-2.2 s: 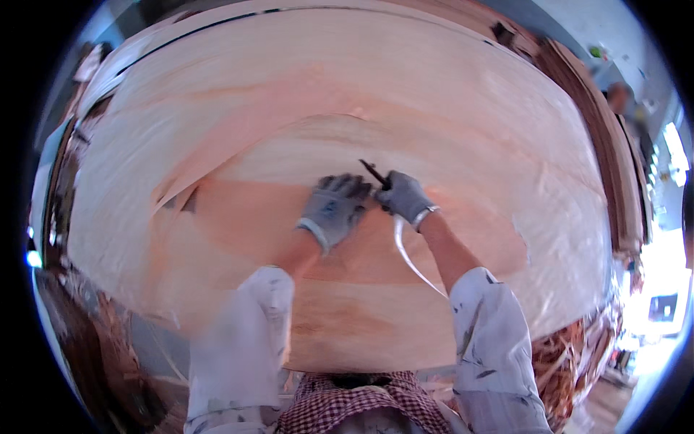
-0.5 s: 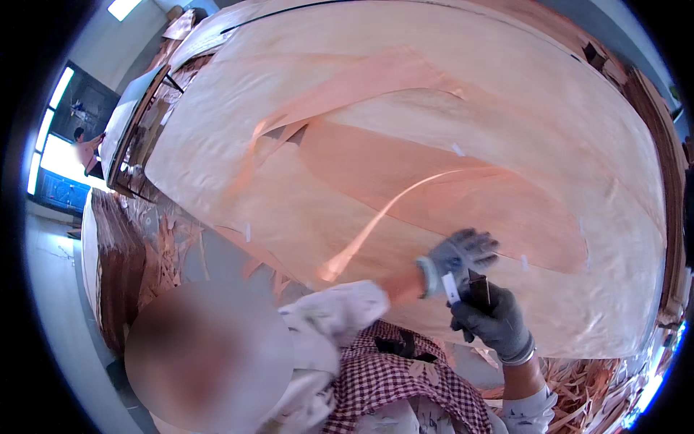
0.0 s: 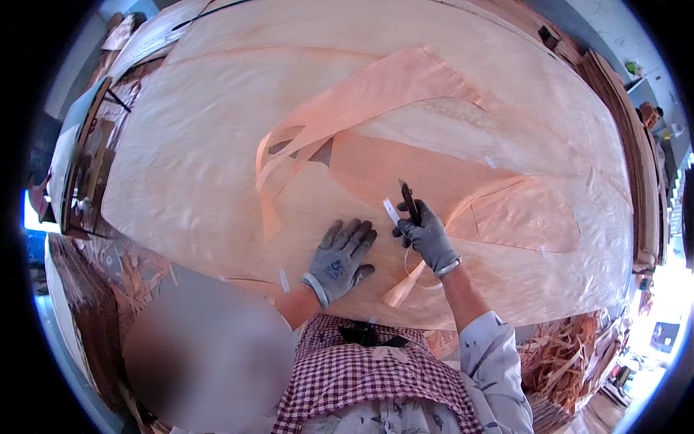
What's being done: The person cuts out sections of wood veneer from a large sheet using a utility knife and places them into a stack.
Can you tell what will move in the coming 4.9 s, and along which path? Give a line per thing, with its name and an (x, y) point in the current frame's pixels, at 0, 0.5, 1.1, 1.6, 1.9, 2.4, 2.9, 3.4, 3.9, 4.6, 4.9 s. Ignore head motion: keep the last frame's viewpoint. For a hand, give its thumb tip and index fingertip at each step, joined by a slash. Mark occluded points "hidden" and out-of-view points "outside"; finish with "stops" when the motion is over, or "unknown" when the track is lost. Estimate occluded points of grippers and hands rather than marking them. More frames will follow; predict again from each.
black utility knife: (409, 202) (385, 242) (554, 288) (489, 237) (487, 239) (472, 200) (405, 133) (412, 152) (513, 227) (450, 180) (431, 167)
white tape strip: (399, 228) (439, 254) (525, 300) (485, 293) (484, 293) (462, 206) (430, 209) (432, 211) (460, 254) hidden hidden
wide tapered pink veneer piece: (369, 95) (369, 95) (369, 95) (369, 95) (369, 95) (369, 95) (369, 95) (369, 95) (373, 91) (302, 102) (309, 108)
left hand: (370, 263)/(374, 232) (377, 240)/(391, 218) (448, 272)/(460, 250) (465, 251)/(480, 234) (464, 262)/(481, 245) (447, 235)/(458, 216) (384, 171)/(390, 146) (394, 176)/(404, 153) (371, 149)/(384, 122) (181, 110)/(199, 94) (184, 136)/(199, 107)
right hand: (402, 219)/(401, 216) (373, 253)/(373, 250) (545, 292)/(546, 284) (483, 251)/(485, 245) (482, 253)/(486, 253) (466, 216)/(462, 215) (400, 147)/(405, 150) (409, 168)/(413, 172) (493, 251)/(488, 231) (339, 371)/(339, 360) (368, 360)/(376, 353)

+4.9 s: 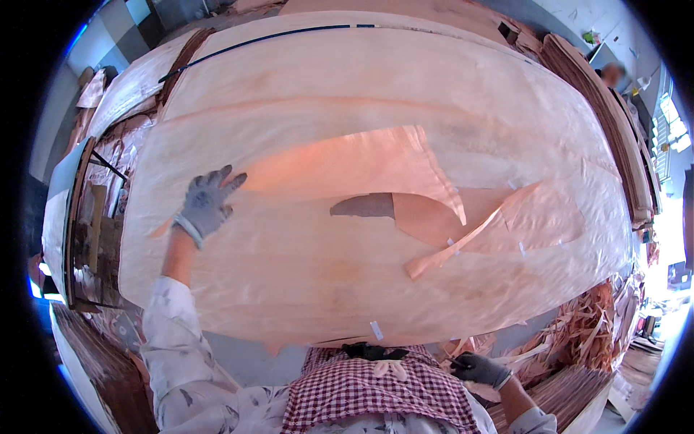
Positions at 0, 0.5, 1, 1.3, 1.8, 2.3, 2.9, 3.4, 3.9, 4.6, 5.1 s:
black utility knife: (482, 206) (452, 194) (467, 219) (461, 248) (340, 216) (390, 233) (441, 220) (351, 195) (349, 188) (461, 236) (453, 163)
wide tapered pink veneer piece: (352, 163) (355, 167) (359, 184) (357, 203) (343, 199) stops
left hand: (230, 207)/(244, 174) (285, 212)/(285, 196) (277, 214)/(279, 210) (280, 229)/(284, 220) (298, 218)/(284, 198) (299, 219)/(286, 198) (391, 227)/(394, 207) stops
right hand: (453, 374)/(455, 366) (449, 212)/(452, 191) (464, 233)/(463, 215) (461, 259)/(465, 244) (358, 227)/(365, 223) (403, 241)/(406, 235) (457, 218)/(456, 216) (373, 194)/(371, 191) (372, 181)/(368, 183) (470, 250)/(477, 246) (446, 180)/(451, 169)

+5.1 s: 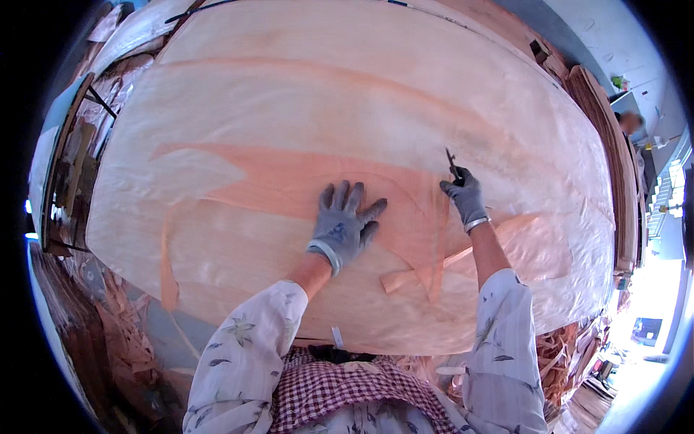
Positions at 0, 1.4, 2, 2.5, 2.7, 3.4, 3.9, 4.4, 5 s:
black utility knife: (453, 167) (406, 307) (382, 393) (328, 286) (302, 258) (314, 197) (388, 193) (415, 188) (443, 218)
white tape strip: hidden hidden hidden (296, 290) (286, 277) (310, 253) (370, 217) (393, 236) (428, 226)
wide tapered pink veneer piece: (331, 180) (230, 317) hidden hidden hidden hidden hidden hidden hidden
left hand: (373, 225)/(382, 203) (231, 388)/(229, 380) (198, 287)/(199, 280) (276, 287)/(289, 292) (262, 237)/(271, 244) (284, 211)/(292, 187) (291, 218)/(303, 195) (384, 204)/(400, 187) (397, 217)/(414, 199)
right hand: (442, 184)/(449, 173) (407, 319)/(395, 307) (374, 414)/(371, 405) (309, 309)/(309, 299) (293, 281)/(296, 276) (308, 213)/(318, 215) (373, 209)/(371, 204) (403, 202)/(409, 206) (430, 232)/(433, 231)

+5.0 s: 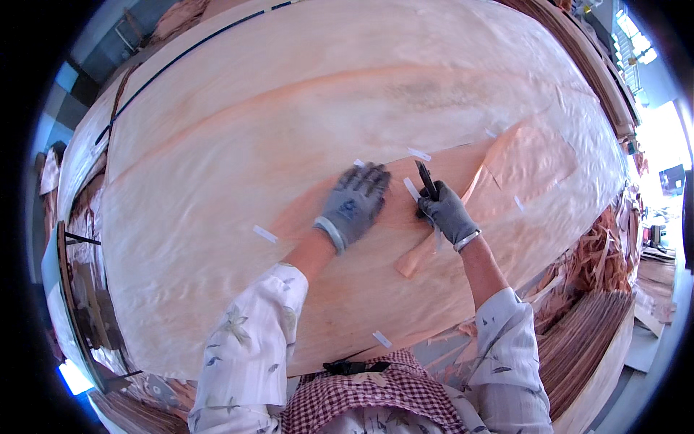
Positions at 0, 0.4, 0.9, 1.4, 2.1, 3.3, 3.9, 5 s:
black utility knife: (426, 180) (421, 204) (398, 210) (379, 237) (386, 188) outside (168, 326) (161, 305)
white tape strip: (416, 195) (416, 212) (391, 232) (372, 239) hidden hidden hidden hidden
narrow curled veneer strip: (471, 190) (471, 190) (471, 190) (471, 190) (471, 190) outside outside hidden
left hand: (382, 202)/(389, 177) (405, 220)/(417, 199) (368, 246)/(371, 216) (379, 249)/(388, 226) (303, 228)/(304, 202) outside outside (109, 311)/(110, 307)
right hand: (420, 200)/(423, 197) (416, 221)/(419, 224) (395, 229)/(396, 219) (374, 253)/(373, 248) (386, 210)/(391, 202) outside (169, 334)/(177, 328) (158, 310)/(169, 316)

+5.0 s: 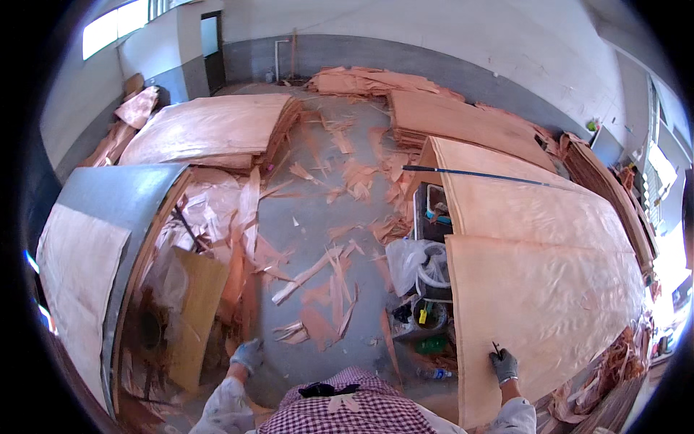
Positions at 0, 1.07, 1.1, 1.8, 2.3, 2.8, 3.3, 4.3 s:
black utility knife: (497, 349) hidden hidden hidden hidden hidden (387, 424) hidden
large pale veneer sheet: (548, 298) (548, 298) (548, 298) (548, 298) (544, 307) (560, 315) (549, 319) outside
long thin blue rod: (488, 176) (494, 190) (494, 193) (514, 294) (398, 252) (436, 252) (399, 410) hidden
left hand: (264, 353)/(264, 347) (409, 188)/(408, 185) (411, 193)/(410, 190) (427, 236)/(429, 242) (455, 229)/(456, 226) (493, 269)/(500, 268) (423, 280)/(437, 277) unknown
right hand: (492, 354)/(499, 359) (425, 334)/(447, 325) (424, 328)/(446, 318) (403, 369)/(401, 373) (344, 362)/(354, 363) (364, 371)/(375, 374) (385, 415)/(398, 421) unknown

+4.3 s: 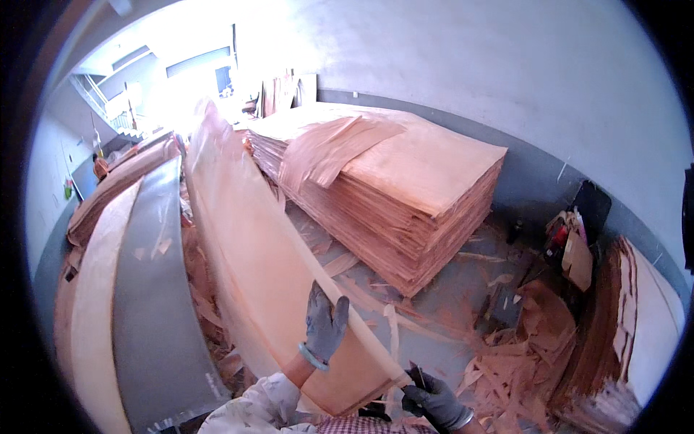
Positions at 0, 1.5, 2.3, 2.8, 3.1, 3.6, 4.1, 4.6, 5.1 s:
black utility knife: (419, 376) (493, 151) (482, 155) (486, 152) (496, 154) stops
large pale veneer sheet: (266, 255) (374, 147) (391, 161) (398, 146) (395, 154) (395, 154) (397, 169) (407, 176) (422, 167)
left hand: (346, 300)/(332, 281) (443, 157)/(433, 151) (411, 206)/(416, 208) (386, 204)/(385, 209) (423, 206)/(416, 208) (402, 231)/(402, 232) (427, 225)/(429, 228) (420, 240)/(419, 241) (418, 242)/(416, 245)
right hand: (408, 387)/(402, 379) (490, 156)/(487, 159) (481, 159)/(481, 160) (485, 158)/(484, 158) (496, 159)/(495, 158) (495, 161)/(494, 159) (496, 159)/(495, 157) (496, 153)/(494, 149) (496, 156)/(497, 157)

